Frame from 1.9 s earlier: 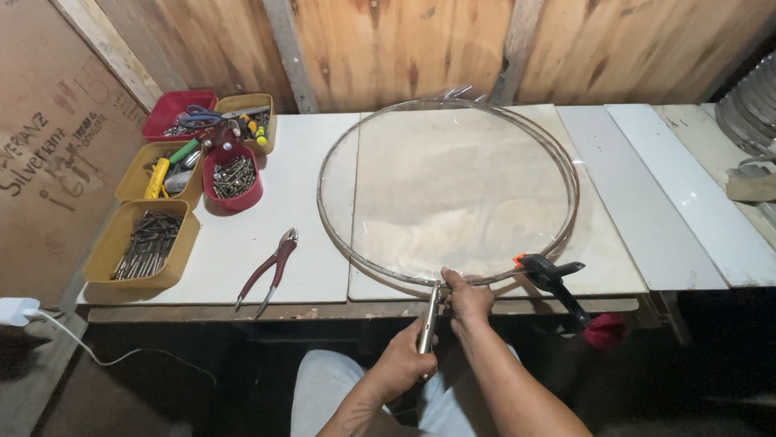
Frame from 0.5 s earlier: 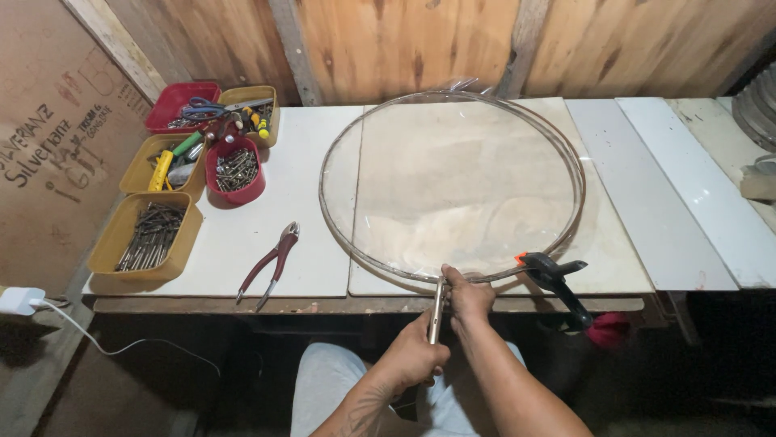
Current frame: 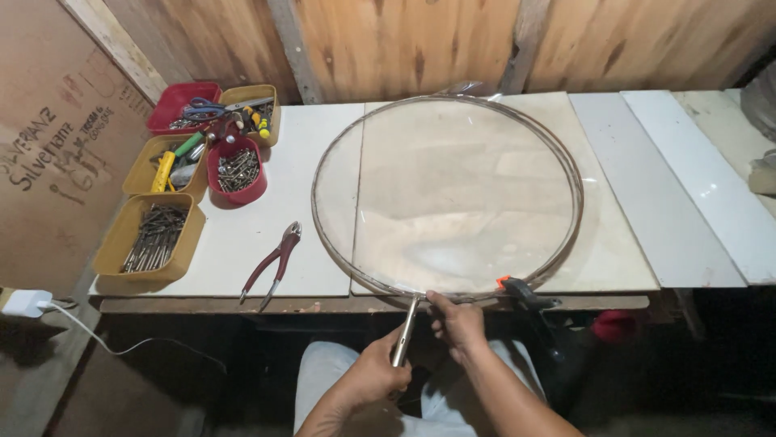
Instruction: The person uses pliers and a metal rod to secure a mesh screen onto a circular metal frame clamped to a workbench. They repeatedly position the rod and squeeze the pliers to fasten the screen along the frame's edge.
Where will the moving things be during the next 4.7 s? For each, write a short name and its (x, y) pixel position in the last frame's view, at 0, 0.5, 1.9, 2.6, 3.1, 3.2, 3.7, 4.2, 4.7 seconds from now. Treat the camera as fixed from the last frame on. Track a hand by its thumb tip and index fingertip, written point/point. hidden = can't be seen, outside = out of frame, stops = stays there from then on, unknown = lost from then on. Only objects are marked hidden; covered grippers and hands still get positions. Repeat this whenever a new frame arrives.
silver locking pliers: (406, 333) (400, 329) (376, 334) (408, 332) (410, 331) (410, 331) (407, 330) (392, 320) (392, 324)
left hand: (406, 374)/(418, 319) (404, 356)/(397, 364) (378, 371)/(394, 339) (409, 375)/(414, 358) (411, 373)/(408, 366) (412, 371)/(407, 363) (409, 369)/(409, 362) (388, 338)/(383, 340) (300, 266)/(267, 248)
right hand: (428, 293)/(430, 302) (403, 306)/(390, 325) (424, 284)/(432, 301) (425, 282)/(436, 304) (423, 283)/(434, 305) (423, 284)/(434, 305) (425, 286)/(432, 310) (366, 395)/(351, 362) (361, 378)/(361, 387)

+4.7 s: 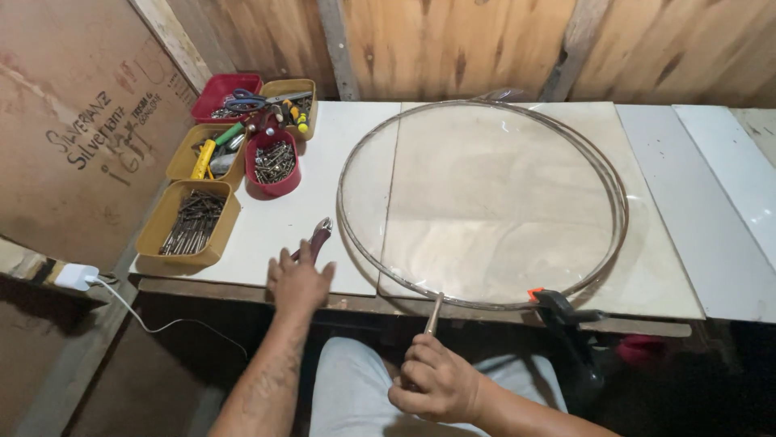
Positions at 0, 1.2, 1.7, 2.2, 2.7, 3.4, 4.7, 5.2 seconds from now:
red-handled pliers: (313, 249) (383, 314) (383, 314) (398, 324) (398, 322) (378, 320) (389, 321) (386, 323)
left hand: (333, 261)/(302, 241) (375, 352)/(399, 326) (378, 344)/(391, 344) (408, 345)/(414, 336) (394, 350)/(398, 352) (368, 360)/(386, 351) (382, 361)/(391, 358) (374, 360)/(368, 358)
right hand: (397, 379)/(396, 388) (386, 376)/(387, 384) (385, 365)/(397, 387) (386, 379)/(388, 389) (389, 383)/(389, 386) (391, 376)/(400, 389) (390, 395)/(409, 399) (387, 390)/(397, 400)

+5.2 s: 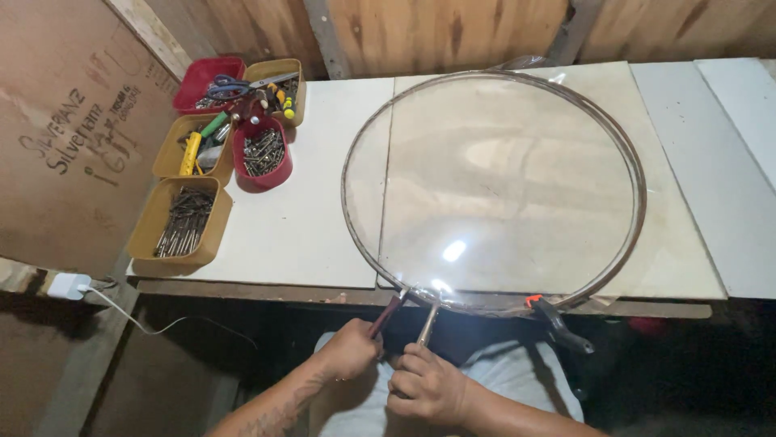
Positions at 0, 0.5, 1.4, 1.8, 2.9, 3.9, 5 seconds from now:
silver locking pliers: (426, 334) (427, 330) (425, 330) (426, 333) (433, 338) (438, 329) (367, 289)
red-handled pliers: (384, 317) (392, 318) (399, 322) (398, 323) (385, 317) (356, 302) (338, 256)
left hand: (375, 352)/(369, 351) (394, 362)/(399, 358) (406, 370)/(407, 362) (389, 352)/(385, 356) (388, 352)/(388, 354) (349, 333)/(372, 300) (367, 308)/(374, 293)
right hand: (385, 391)/(396, 399) (386, 386)/(400, 397) (385, 380)/(397, 393) (388, 384)/(399, 395) (395, 388)/(411, 401) (407, 389)/(412, 390) (430, 401)/(433, 379)

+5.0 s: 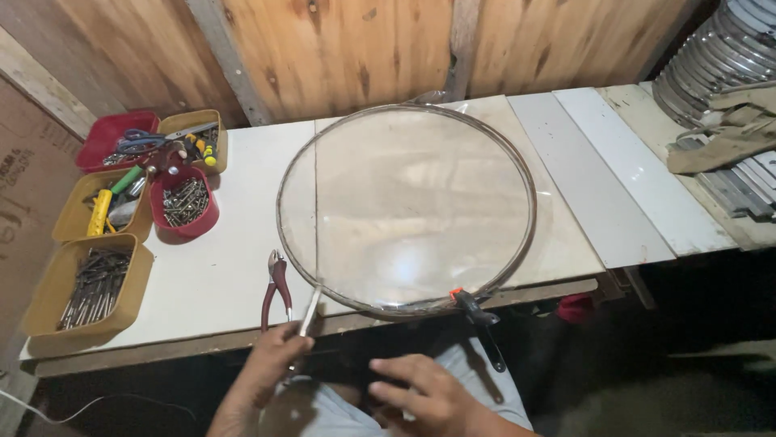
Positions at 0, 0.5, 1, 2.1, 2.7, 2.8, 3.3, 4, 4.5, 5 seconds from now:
circular metal frame with clear sheet: (406, 210) (406, 209) (403, 223) (404, 214) (404, 214) (405, 214) (395, 221) (399, 219) (423, 199) (423, 199)
silver locking pliers: (307, 322) (227, 280) (215, 284) stops
red-handled pliers: (276, 291) (276, 291) (276, 291) (276, 291) (276, 291) (276, 291) (276, 291) (276, 291) (276, 291) (261, 285)
black spring clamp with orange tips: (475, 316) (475, 316) (435, 354) (351, 352) (354, 350) (359, 348) (417, 352) (433, 351) (501, 270) (501, 270)
left hand: (310, 341)/(316, 326) (251, 292)/(227, 283) (396, 342)/(377, 336) (351, 321)/(365, 364) (360, 342)/(364, 360) (362, 350)/(365, 361) (428, 367)/(427, 377) (419, 357)/(420, 373) (328, 348)/(324, 343) (293, 281)/(257, 268)
right hand: (375, 413)/(374, 389) (517, 318)/(508, 317) (427, 388)/(434, 389) (470, 297)/(467, 302) (466, 296)/(470, 304) (466, 298)/(471, 304) (436, 312)/(444, 323) (443, 310)/(449, 332) (582, 265)/(583, 260) (491, 299)/(494, 274)

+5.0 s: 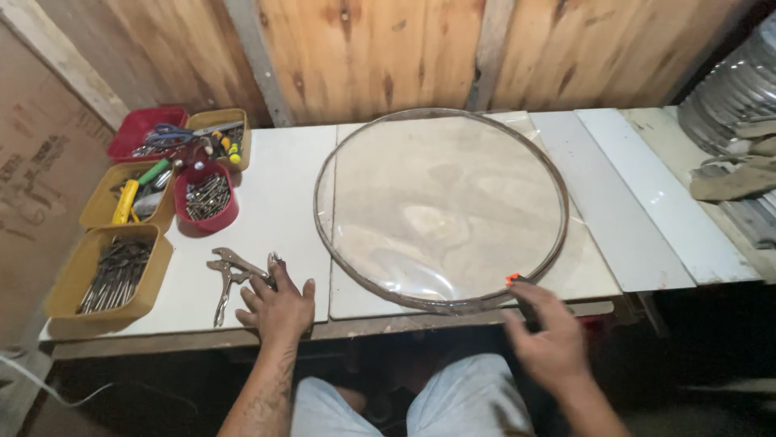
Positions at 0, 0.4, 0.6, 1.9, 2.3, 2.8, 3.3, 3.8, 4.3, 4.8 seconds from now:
circular metal frame with clear sheet: (441, 208) (438, 209) (438, 211) (418, 208) stops
silver locking pliers: (233, 276) (233, 276) (233, 276) (233, 276) (233, 276) (233, 276) (233, 276) (233, 276) (240, 249) (241, 250)
red-handled pliers: (279, 282) (268, 270) (268, 271) (259, 274) (272, 267) (271, 267) (272, 267) (279, 266) (277, 279) (277, 279)
left hand: (309, 280)/(275, 265) (278, 282)/(266, 263) (278, 285)/(267, 264) (268, 286)/(248, 260) (283, 281)/(279, 267) (283, 281)/(276, 274) (285, 283)/(278, 275) (323, 289)/(306, 272) (284, 255)/(269, 245) (264, 267)/(258, 246)
right hand: (506, 312)/(511, 288) (423, 320)/(425, 293) (440, 312)/(426, 299) (427, 341)/(415, 327) (394, 347)/(388, 329) (390, 342)/(384, 322) (388, 347)/(381, 323) (395, 322)/(391, 301) (401, 353)/(376, 337) (399, 352)/(373, 327)

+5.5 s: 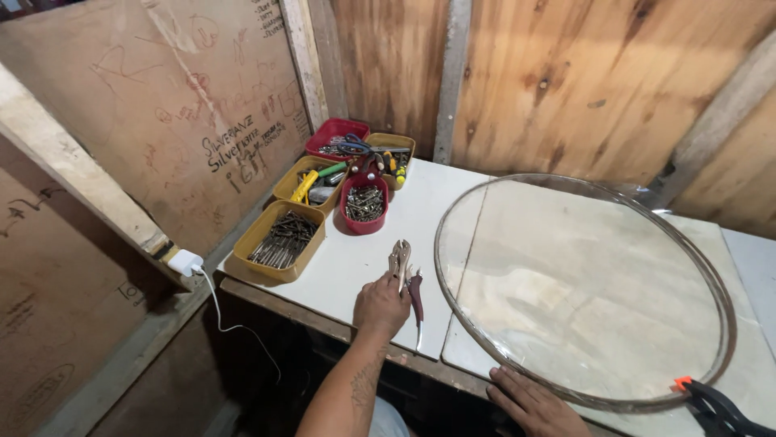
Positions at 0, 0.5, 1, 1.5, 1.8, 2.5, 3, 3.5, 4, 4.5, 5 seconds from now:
circular metal frame with clear sheet: (583, 290) (583, 290) (583, 290) (582, 286) (586, 289) (592, 294) (593, 306) stops
silver locking pliers: (399, 265) (401, 272) (397, 272) (362, 282) (354, 272) (323, 289) (401, 360) outside outside outside (520, 436)
left hand: (407, 290)/(397, 280) (406, 295)/(399, 286) (389, 295)/(384, 290) (348, 282)/(353, 293) (362, 318)/(363, 314) (348, 337)/(323, 271) (414, 417)/(397, 368) outside/(502, 430) outside/(502, 422) outside/(513, 427) outside
right hand: (509, 416)/(490, 387) (494, 428)/(489, 389) (491, 424)/(492, 387) (570, 412)/(567, 413) (604, 395)/(579, 409) (569, 398)/(577, 395) (531, 402)/(547, 401) (536, 395)/(561, 403) (540, 395)/(563, 409) (540, 395)/(558, 404) (541, 396)/(563, 415)

